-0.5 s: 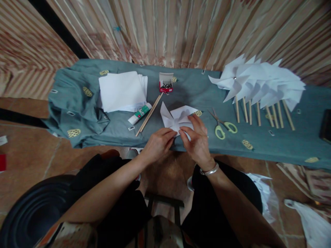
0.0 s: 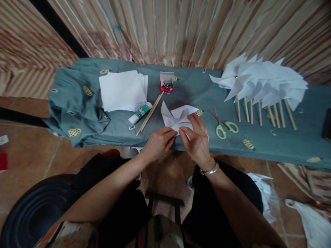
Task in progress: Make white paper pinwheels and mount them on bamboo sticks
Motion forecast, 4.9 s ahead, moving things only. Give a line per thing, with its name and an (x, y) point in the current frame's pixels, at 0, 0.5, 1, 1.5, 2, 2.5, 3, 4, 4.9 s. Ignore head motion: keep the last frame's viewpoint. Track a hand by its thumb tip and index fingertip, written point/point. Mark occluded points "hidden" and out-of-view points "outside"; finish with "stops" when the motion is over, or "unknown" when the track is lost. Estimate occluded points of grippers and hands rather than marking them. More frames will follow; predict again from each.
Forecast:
left hand: (174, 138)/(179, 135) (174, 137)/(179, 135) (174, 138)/(180, 135) (173, 137)/(179, 134) (173, 137)/(180, 135) (173, 137)/(179, 135) (172, 138)/(177, 135) (161, 129)/(163, 119) (164, 127)/(156, 112)
right hand: (181, 131)/(178, 131) (181, 132)/(179, 131) (181, 132)/(178, 129) (180, 132)/(177, 127) (181, 131)/(175, 123) stops

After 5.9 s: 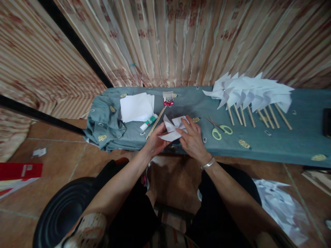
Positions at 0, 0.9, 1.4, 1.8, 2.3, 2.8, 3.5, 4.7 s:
white paper pinwheel: (175, 129) (172, 124) (173, 125) (174, 126) (182, 130) (184, 132) stops
left hand: (164, 122)/(173, 124) (176, 130)/(172, 124) (175, 129)/(173, 124) (175, 128)/(173, 124) (181, 132)/(177, 127) (184, 136)/(182, 130) stops
right hand: (182, 136)/(175, 130) (171, 146)/(172, 127) (170, 148)/(173, 128) (174, 146)/(178, 123) (189, 131)/(187, 133) (183, 134)/(186, 135) (182, 134)/(183, 135) (181, 135)/(182, 135)

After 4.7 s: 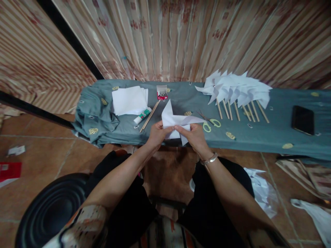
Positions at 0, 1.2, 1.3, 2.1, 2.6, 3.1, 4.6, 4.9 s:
left hand: (178, 128)/(174, 124) (177, 126)/(174, 124) (177, 127)/(174, 125) (173, 125)/(173, 122) (175, 132)/(175, 129) (177, 135)/(174, 131) (174, 130)/(171, 125) (172, 125)/(168, 122)
right hand: (174, 126)/(175, 127) (176, 126)/(177, 129) (176, 125)/(177, 129) (180, 125)/(180, 123) (179, 128)/(179, 126) (175, 130)/(175, 129) (179, 127)/(179, 128) (183, 122)/(181, 124)

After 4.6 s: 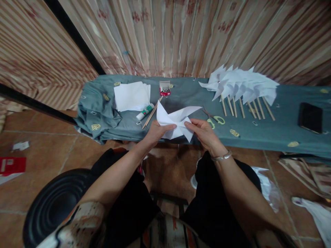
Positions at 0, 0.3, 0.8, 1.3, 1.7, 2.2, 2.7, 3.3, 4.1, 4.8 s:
white paper pinwheel: (177, 123) (174, 118) (128, 93) (124, 87) (118, 88) (118, 89) (119, 89) (120, 89) (137, 92) (150, 95)
small metal thumbtack: hidden hidden hidden hidden hidden hidden hidden (166, 104) (181, 114) (184, 112)
left hand: (178, 126)/(175, 122) (176, 122)/(172, 118) (133, 96)/(127, 90) (129, 91)/(123, 87) (120, 91)/(117, 90) (121, 92)/(118, 90) (123, 91)/(118, 88) (123, 92)/(119, 89) (142, 95)/(137, 91) (154, 97)/(149, 93)
right hand: (184, 123)/(182, 125) (188, 118)/(185, 120) (187, 116)/(186, 118) (170, 101)/(167, 103) (166, 90)/(163, 91) (164, 97)/(163, 97) (163, 97)/(164, 97) (168, 104)/(167, 106) (182, 116)/(180, 115) (180, 121)/(177, 121)

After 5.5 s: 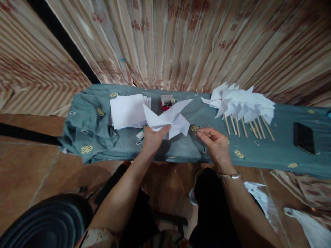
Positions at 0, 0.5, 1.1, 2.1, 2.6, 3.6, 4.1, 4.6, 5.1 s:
white paper pinwheel: (168, 122) (178, 126) (178, 127) (176, 126) (178, 128) (178, 129) stops
small metal thumbtack: (197, 133) (183, 133) (181, 133) stops
left hand: (171, 125)/(167, 124) (181, 130)/(177, 129) (180, 133)/(176, 134) (178, 130)/(175, 128) (180, 134)/(177, 135) (180, 136)/(179, 135) (183, 137)/(179, 134) (181, 137)/(176, 131) (183, 136)/(177, 127)
right hand: (196, 133)/(198, 132) (185, 135)/(184, 135) (181, 135)/(182, 134) (182, 137)/(185, 137) (182, 136)/(183, 135) (182, 137)/(183, 136) (182, 137)/(183, 137) (181, 137)/(184, 138) (192, 131)/(191, 127)

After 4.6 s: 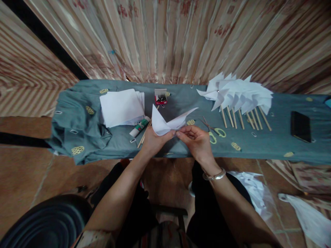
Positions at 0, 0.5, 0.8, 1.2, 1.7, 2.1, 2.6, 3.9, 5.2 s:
white paper pinwheel: (171, 125) (172, 126) (176, 130) (176, 132) (176, 131) (175, 132) (175, 132) (174, 132) (173, 135)
left hand: (175, 133)/(170, 126) (176, 131)/(171, 123) (180, 134)/(175, 128) (179, 135)/(175, 129) (180, 134)/(175, 130) (178, 134)/(175, 131) (178, 133)/(174, 132) (178, 134)/(174, 132) (178, 139)/(174, 132)
right hand: (174, 132)/(178, 133) (186, 126)/(185, 121) (180, 133)/(179, 131) (178, 137)/(178, 133) (178, 136)/(177, 131) (177, 136)/(177, 132) (178, 134)/(177, 130) (176, 135)/(176, 132) (178, 135)/(176, 134)

